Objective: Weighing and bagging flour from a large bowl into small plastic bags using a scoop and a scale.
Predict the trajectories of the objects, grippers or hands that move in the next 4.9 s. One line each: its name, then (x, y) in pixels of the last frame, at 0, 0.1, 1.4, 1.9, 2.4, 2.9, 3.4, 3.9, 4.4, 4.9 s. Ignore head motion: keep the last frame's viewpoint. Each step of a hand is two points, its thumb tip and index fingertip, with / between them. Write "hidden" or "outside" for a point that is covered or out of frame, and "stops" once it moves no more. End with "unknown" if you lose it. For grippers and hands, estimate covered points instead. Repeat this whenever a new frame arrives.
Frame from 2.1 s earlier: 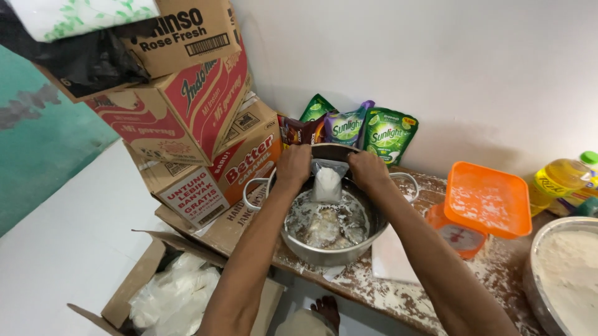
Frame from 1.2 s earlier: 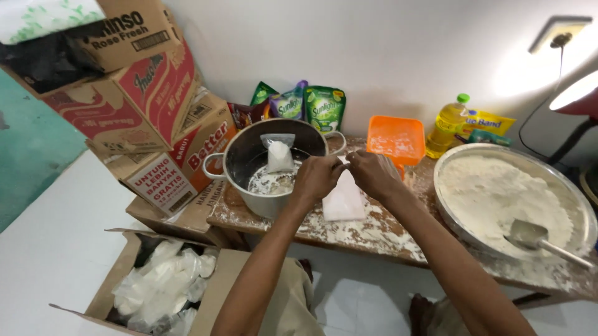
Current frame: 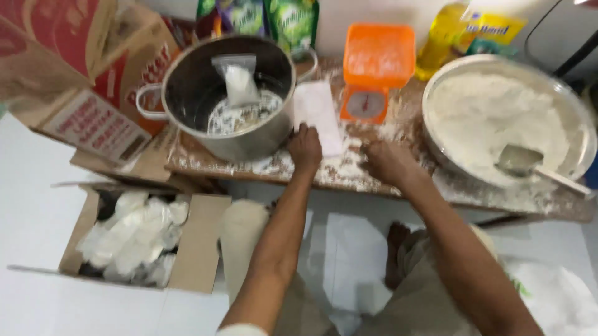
clear plastic bag: hidden hidden (354, 118) (360, 108) (373, 121) (392, 118) (380, 143) (379, 125) (390, 126) (388, 125)
left hand: (315, 134)/(313, 140) (314, 133)/(313, 138) (338, 99)/(341, 108) (334, 94)/(338, 97) (310, 88)/(310, 96) (393, 127)/(395, 115) (384, 131)/(385, 133) (373, 97)/(366, 109) (382, 119)/(381, 121) (384, 111)/(384, 113)
right hand: (364, 168)/(369, 163) (364, 168)/(369, 162) (385, 139)/(389, 132) (386, 109)/(380, 120) (401, 113)/(404, 120) (380, 127)/(387, 107) (370, 139)/(383, 93) (388, 118)/(390, 114) (397, 120)/(396, 112) (397, 113)/(402, 113)

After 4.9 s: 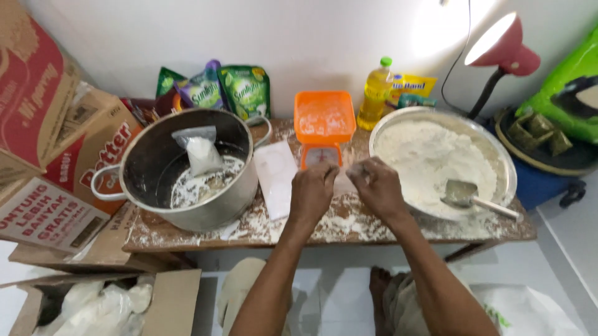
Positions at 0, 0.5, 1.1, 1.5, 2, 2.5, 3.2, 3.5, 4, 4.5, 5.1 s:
clear plastic bag: (343, 182) (340, 185) (335, 177) (337, 173) (338, 181) (346, 184) (336, 173) (341, 170) (339, 179) (337, 180) (334, 186)
left hand: (337, 170)/(338, 171) (330, 176)/(327, 174) (319, 177)/(329, 172) (326, 166)/(330, 161) (327, 179)/(331, 183) (339, 179)/(341, 196) (329, 180)/(318, 171) (335, 178)/(334, 185) (333, 193)/(327, 172) (328, 174)/(324, 180) (316, 169)/(322, 176)
right hand: (349, 170)/(354, 169) (346, 171)/(349, 171) (349, 184)/(358, 171) (350, 183)/(359, 166) (350, 184)/(351, 167) (359, 171)/(355, 161) (346, 179)/(354, 164) (346, 175)/(355, 172) (353, 171)/(358, 176) (346, 175)/(354, 173) (353, 176)/(349, 182)

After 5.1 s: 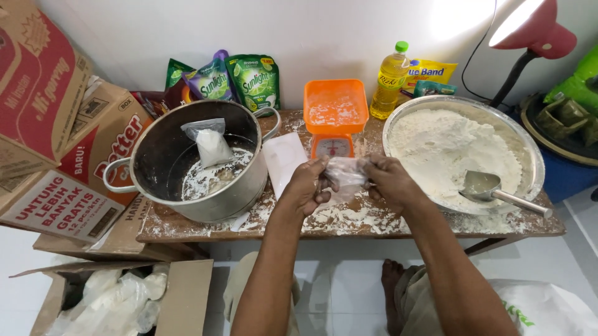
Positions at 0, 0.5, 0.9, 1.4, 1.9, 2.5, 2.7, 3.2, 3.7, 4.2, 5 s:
clear plastic bag: (345, 176) (355, 162) (347, 160) (358, 154) (348, 152) (348, 166) (351, 171) (352, 168) (348, 176) (340, 162) (344, 170)
left hand: (326, 159)/(332, 166) (329, 148)/(334, 157) (322, 147)/(330, 150) (337, 154)/(345, 158) (356, 155)/(342, 158) (347, 177)/(336, 161) (346, 172)/(343, 168) (351, 166)/(342, 158) (343, 156)/(337, 170) (334, 157)/(335, 161) (322, 156)/(330, 160)
right hand: (365, 166)/(360, 172) (377, 148)/(370, 148) (364, 149)/(371, 151) (366, 154)/(379, 141) (356, 161)/(365, 166) (361, 156)/(365, 163) (356, 163)/(359, 161) (349, 166)/(360, 163) (350, 166)/(354, 167) (354, 166)/(354, 162) (364, 154)/(364, 158)

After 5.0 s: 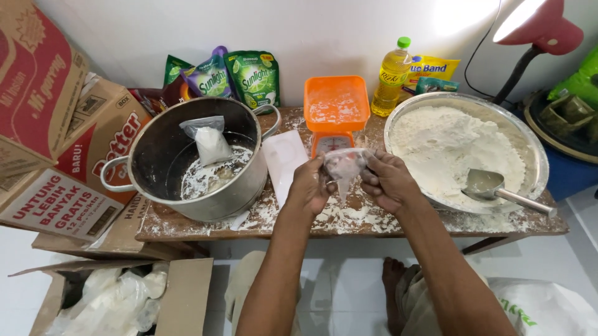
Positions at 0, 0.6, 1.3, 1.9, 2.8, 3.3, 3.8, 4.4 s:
clear plastic bag: (344, 169) (336, 157) (348, 166) (349, 169) (352, 176) (367, 169) (415, 158) (444, 166)
left hand: (322, 155)/(330, 159) (343, 169)/(336, 163) (337, 164)/(341, 157) (342, 167)/(339, 161) (347, 167)/(341, 176) (369, 157)/(367, 156) (422, 137)/(415, 140) (447, 144)/(443, 147)
right hand: (365, 152)/(365, 157) (350, 165)/(354, 170) (347, 174)/(357, 156) (352, 173)/(355, 162) (355, 168)/(360, 162) (371, 164)/(373, 158) (426, 150)/(430, 141) (493, 174)/(498, 168)

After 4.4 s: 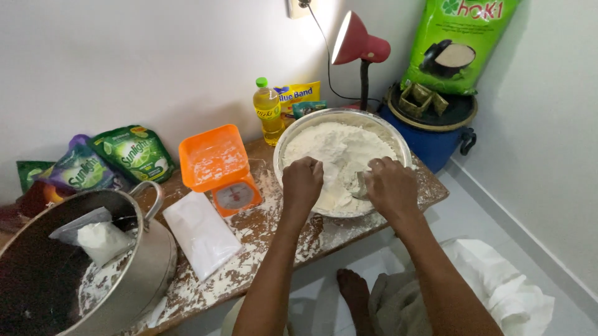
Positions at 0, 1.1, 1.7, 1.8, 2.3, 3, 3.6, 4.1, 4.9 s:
metal flour scoop: (366, 187) (379, 180) (372, 180) (375, 181) (390, 180) (365, 188) (348, 178) (334, 174) (330, 170)
left hand: (321, 163)/(320, 165) (315, 169)/(313, 171) (315, 173)/(311, 174) (315, 172)/(311, 174) (315, 172)/(312, 177) (321, 172)/(318, 178) (315, 170)/(315, 175) (312, 169)/(312, 174) (310, 169)/(309, 173)
right hand: (367, 175)/(370, 168) (400, 182)/(404, 192) (385, 191)/(389, 185) (388, 191)/(391, 187) (403, 191)/(407, 187) (383, 200)/(387, 191) (376, 172)/(382, 186) (361, 156)/(367, 176) (366, 157)/(366, 165)

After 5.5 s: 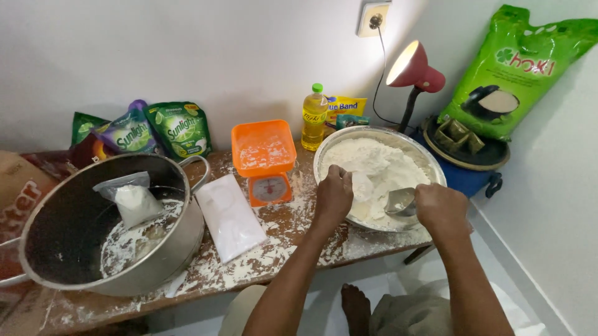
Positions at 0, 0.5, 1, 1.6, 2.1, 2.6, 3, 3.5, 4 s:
clear plastic bag: (361, 188) (358, 180) (370, 176) (373, 169) (370, 169) (353, 157) (295, 127) (260, 135) (260, 142)
left hand: (348, 173)/(346, 178) (344, 163)/(345, 169) (355, 159)/(356, 164) (370, 148)/(347, 146) (355, 156)/(351, 146) (342, 135)/(337, 137) (280, 104)/(275, 107) (245, 120)/(244, 124) (248, 127)/(241, 127)
right hand: (425, 195)/(424, 206) (419, 208)/(420, 207) (418, 205)/(433, 192) (387, 154)/(383, 166) (386, 154)/(383, 160) (373, 136)/(372, 140) (312, 102)/(313, 108) (270, 121)/(274, 125) (264, 125)/(277, 129)

